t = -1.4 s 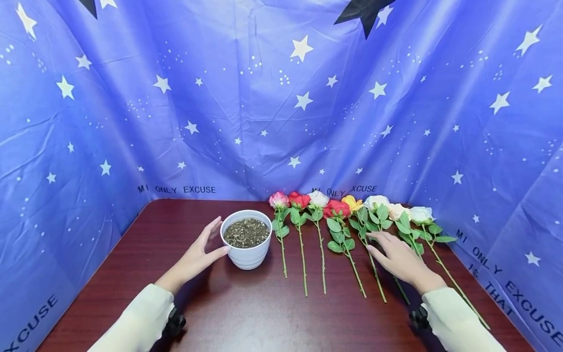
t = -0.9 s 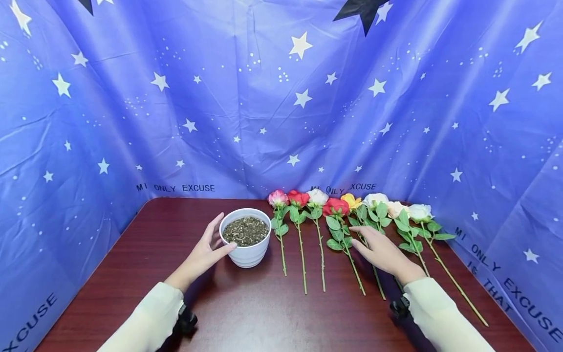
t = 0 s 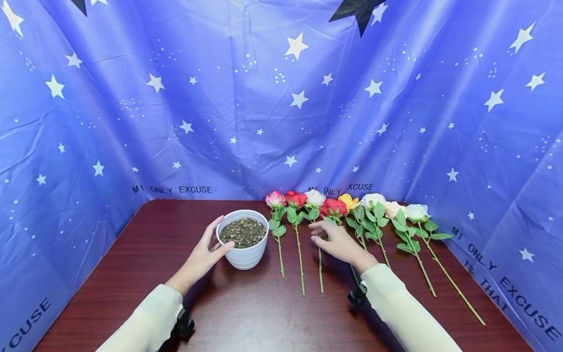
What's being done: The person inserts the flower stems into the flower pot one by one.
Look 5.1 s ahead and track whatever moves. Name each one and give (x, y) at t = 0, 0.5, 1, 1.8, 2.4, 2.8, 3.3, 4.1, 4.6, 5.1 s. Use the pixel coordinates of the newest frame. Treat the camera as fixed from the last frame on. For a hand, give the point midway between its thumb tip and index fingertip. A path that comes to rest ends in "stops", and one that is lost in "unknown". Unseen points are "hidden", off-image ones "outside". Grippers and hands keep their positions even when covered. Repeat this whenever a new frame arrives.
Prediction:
pink and white rose: (277, 223) (277, 223) (277, 223) (277, 223) (277, 221) (277, 217) (275, 208) (276, 190) (275, 171) (275, 156)
right hand: (314, 233) (294, 238) (284, 240) (280, 240) (280, 240) (282, 232) (281, 226) (282, 218) (280, 202) (273, 188)

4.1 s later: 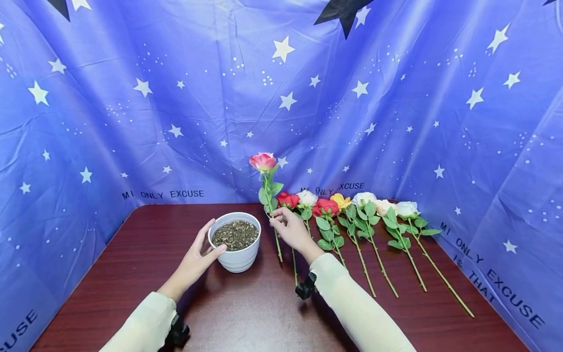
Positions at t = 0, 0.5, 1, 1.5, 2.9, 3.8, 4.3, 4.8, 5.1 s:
pink and white rose: (267, 192) (265, 172) (265, 157) (252, 150) (223, 167) (223, 174) (224, 176) (229, 176) (223, 177)
right hand: (274, 219) (272, 203) (264, 189) (251, 183) (225, 194) (225, 202) (225, 204) (227, 206) (224, 209)

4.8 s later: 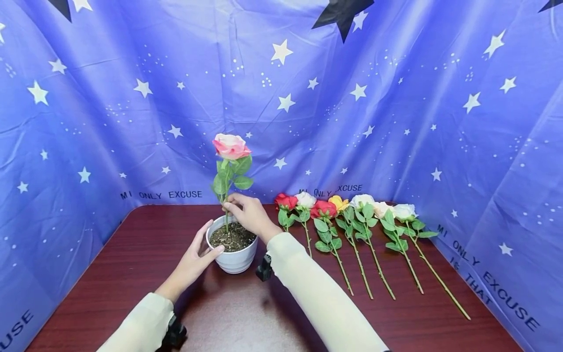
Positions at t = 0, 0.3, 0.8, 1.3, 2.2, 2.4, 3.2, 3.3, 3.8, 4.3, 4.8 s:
pink and white rose: (228, 177) (222, 178) (217, 178) (213, 178) (184, 179) (184, 183) (216, 179) stops
right hand: (226, 207) (223, 210) (220, 210) (220, 208) (207, 208) (207, 208) (221, 210) stops

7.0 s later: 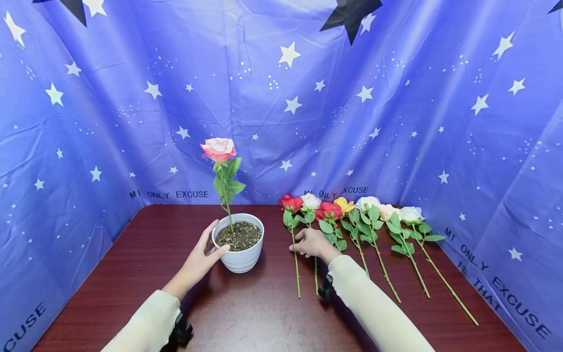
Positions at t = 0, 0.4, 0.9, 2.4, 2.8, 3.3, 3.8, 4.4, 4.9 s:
red rose: (293, 229) (292, 232) (292, 232) (278, 133) (269, 122) (254, 144) (245, 151) (247, 154) (241, 156)
right hand: (296, 246) (296, 247) (296, 249) (278, 171) (264, 166) (253, 178) (247, 183) (246, 184) (242, 187)

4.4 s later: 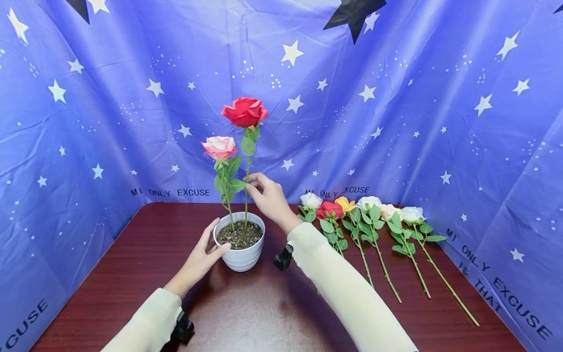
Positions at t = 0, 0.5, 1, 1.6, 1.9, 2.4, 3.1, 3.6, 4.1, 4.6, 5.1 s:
red rose: (249, 153) (243, 154) (250, 154) (246, 161) (252, 160) (242, 162) (246, 162) (242, 163) (249, 165) (241, 165) (239, 164)
right hand: (248, 183) (244, 186) (248, 185) (245, 191) (249, 192) (243, 195) (245, 199) (243, 202) (247, 204) (244, 205) (242, 203)

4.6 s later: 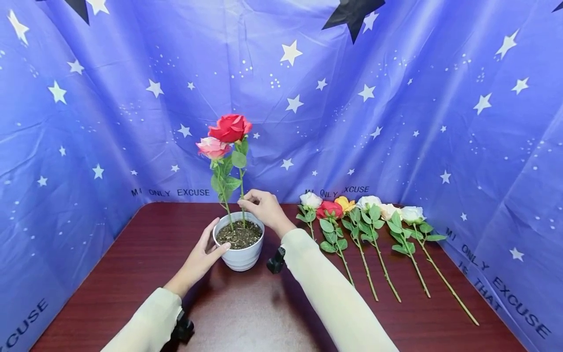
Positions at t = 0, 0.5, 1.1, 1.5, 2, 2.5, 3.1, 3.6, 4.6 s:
right hand: (243, 204) (242, 203) (244, 203) (245, 205) (244, 207) (242, 205) (246, 202) (265, 210) (313, 238)

